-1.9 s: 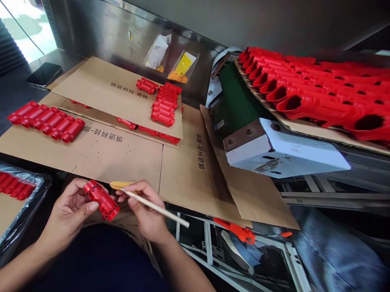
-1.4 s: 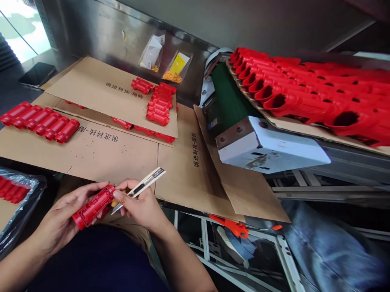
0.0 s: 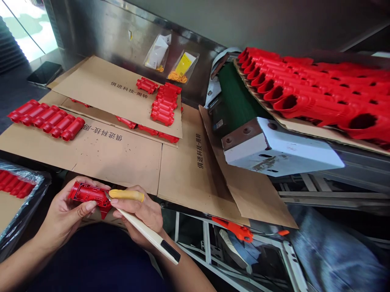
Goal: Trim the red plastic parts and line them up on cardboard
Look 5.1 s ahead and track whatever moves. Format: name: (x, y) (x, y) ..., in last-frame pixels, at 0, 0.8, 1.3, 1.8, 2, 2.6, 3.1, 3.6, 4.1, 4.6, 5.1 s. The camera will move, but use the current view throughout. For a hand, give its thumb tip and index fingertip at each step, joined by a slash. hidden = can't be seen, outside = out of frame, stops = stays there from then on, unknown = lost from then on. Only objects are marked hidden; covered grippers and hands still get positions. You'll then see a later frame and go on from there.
cream utility knife: (145, 230) (150, 233) (145, 242) (150, 225) (150, 227) (139, 246) (137, 186) (130, 218) (140, 216) (142, 221) (142, 225)
red plastic tube part: (90, 195) (88, 195) (94, 190) (91, 186) (92, 186) (96, 188) (96, 190) (92, 186) (102, 198) stops
left hand: (99, 199)/(97, 186) (95, 197)/(93, 184) (95, 187)/(93, 175) (91, 185)/(89, 166) (91, 186)/(90, 167) (97, 185)/(97, 183) (97, 194)/(94, 169) (94, 189)/(87, 169) (99, 196)/(99, 180) (102, 197)/(98, 182) (102, 198)/(97, 183)
right hand: (114, 212)/(109, 203) (119, 210)/(114, 204) (115, 211)/(106, 206) (118, 208)/(115, 201) (116, 209)/(112, 201) (115, 211)/(105, 205) (123, 183)/(121, 182) (133, 228)/(114, 233) (111, 198)/(107, 191) (113, 201)/(109, 193) (113, 203)/(108, 197)

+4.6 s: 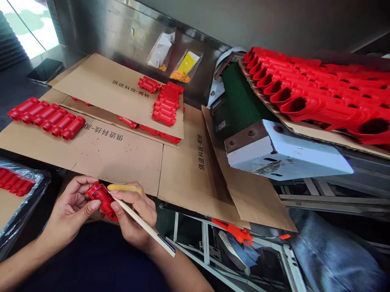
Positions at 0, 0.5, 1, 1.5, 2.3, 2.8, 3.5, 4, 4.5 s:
cream utility knife: (142, 223) (142, 227) (152, 216) (151, 216) (145, 238) (127, 258) (155, 204) (183, 192) (191, 182)
red plastic tube part: (104, 200) (102, 201) (103, 206) (103, 207) (100, 205) (93, 199) (101, 201) (88, 125) hidden
left hand: (101, 197)/(98, 182) (102, 199)/(96, 184) (100, 202)/(99, 185) (99, 204)/(99, 187) (99, 205)/(96, 187) (98, 205)/(90, 192) (96, 189)/(102, 177) (94, 132)/(92, 126) (156, 88)/(155, 80)
right hand: (112, 202)/(109, 194) (113, 205)/(108, 198) (119, 201)/(115, 198) (118, 201)/(114, 198) (113, 211)/(106, 202) (106, 211)/(99, 202) (137, 213)/(134, 205) (156, 177)/(152, 175) (172, 167)/(165, 168)

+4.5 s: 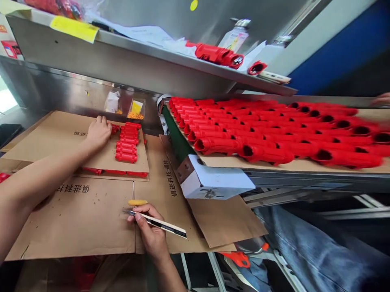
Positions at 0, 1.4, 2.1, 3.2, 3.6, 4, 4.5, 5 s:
cream utility knife: (157, 223) (124, 287) outside outside outside outside outside outside
red plastic tube part: (110, 130) (59, 281) (42, 284) outside outside outside outside outside
left hand: (114, 133)/(112, 127) (41, 291)/(44, 280) (51, 276)/(53, 265) (45, 270)/(67, 248) (48, 269)/(70, 247) (53, 271)/(71, 252) (28, 286)/(15, 271) (32, 289)/(15, 280)
right hand: (136, 212)/(133, 213) (92, 275)/(88, 278) outside outside outside outside outside outside

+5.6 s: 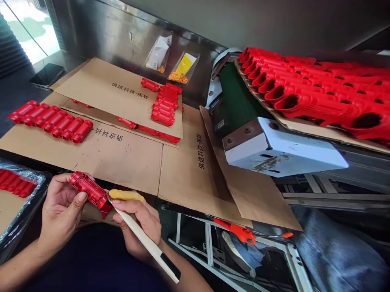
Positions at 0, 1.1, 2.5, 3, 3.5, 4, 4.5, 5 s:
cream utility knife: (145, 240) (153, 197) (148, 228) (170, 223) (142, 233) (142, 237) (141, 236) (140, 240)
red plastic tube part: (89, 189) (99, 186) (94, 187) (97, 189) (101, 195) stops
left hand: (87, 190)/(78, 179) (98, 188)/(90, 178) (93, 186)/(87, 177) (93, 185)/(90, 178) (106, 198)/(100, 194) (104, 199)/(99, 194) stops
right hand: (115, 214)/(112, 204) (133, 198)/(127, 193) (117, 210)/(114, 202) (142, 195)/(139, 186) (114, 208)/(108, 199) (115, 207)/(109, 201) (113, 209)/(107, 203) (114, 209)/(107, 204)

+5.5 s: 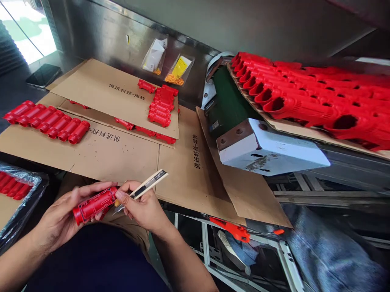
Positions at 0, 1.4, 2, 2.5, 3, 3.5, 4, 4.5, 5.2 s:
cream utility knife: (143, 190) (137, 246) (143, 236) (139, 238) (141, 228) (146, 232) (149, 227) (165, 197) (177, 189)
red plastic tube part: (96, 204) (86, 193) (84, 200) (84, 200) (87, 194) (88, 189) (90, 189) (98, 143) (91, 127)
left hand: (81, 189)/(105, 185) (93, 194)/(91, 193) (98, 202)/(88, 193) (97, 203)/(87, 194) (95, 197)/(88, 188) (94, 189)/(86, 176) (88, 187)/(88, 168) (102, 146)/(94, 135) (100, 131)/(93, 132)
right hand: (111, 190)/(115, 201) (113, 212)/(106, 206) (116, 212)/(111, 199) (114, 213)/(108, 201) (123, 195)/(117, 186) (114, 216)/(108, 205) (119, 214)/(111, 203) (140, 181)/(137, 174) (157, 175)/(152, 168)

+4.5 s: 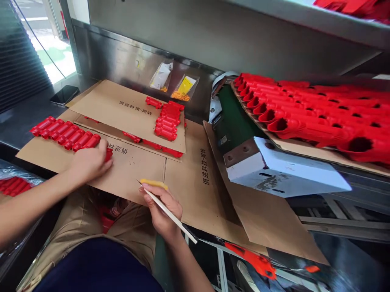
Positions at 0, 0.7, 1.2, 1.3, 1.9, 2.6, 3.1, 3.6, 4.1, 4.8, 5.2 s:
cream utility knife: (169, 213) (182, 206) (182, 201) (186, 200) (167, 214) (147, 247) (159, 256) (147, 257) (139, 266) (140, 264) (157, 258)
red plastic tube part: (106, 155) (101, 139) (98, 146) stops
red plastic tube part: (154, 102) (154, 102) (154, 102) (151, 100) (120, 200) (104, 206) (100, 199) (95, 201) (101, 209) (102, 209) (100, 207)
left hand: (109, 158)/(103, 147) (108, 143)/(102, 144) (160, 104)/(158, 98) (154, 107)/(151, 103) (112, 198)/(109, 197) (103, 201)/(97, 194) (97, 193)/(102, 179) (100, 191)/(104, 183) (107, 194)/(113, 190) (108, 196)/(115, 193) (106, 193)/(115, 190)
right hand: (145, 195)/(141, 188) (161, 189)/(157, 183) (169, 184)/(158, 188) (169, 184)/(158, 189) (135, 204)/(135, 214) (116, 221)/(114, 224) (124, 226)/(122, 218) (113, 235)/(107, 227) (105, 248)/(94, 242) (103, 242)/(96, 241) (114, 259)/(115, 256)

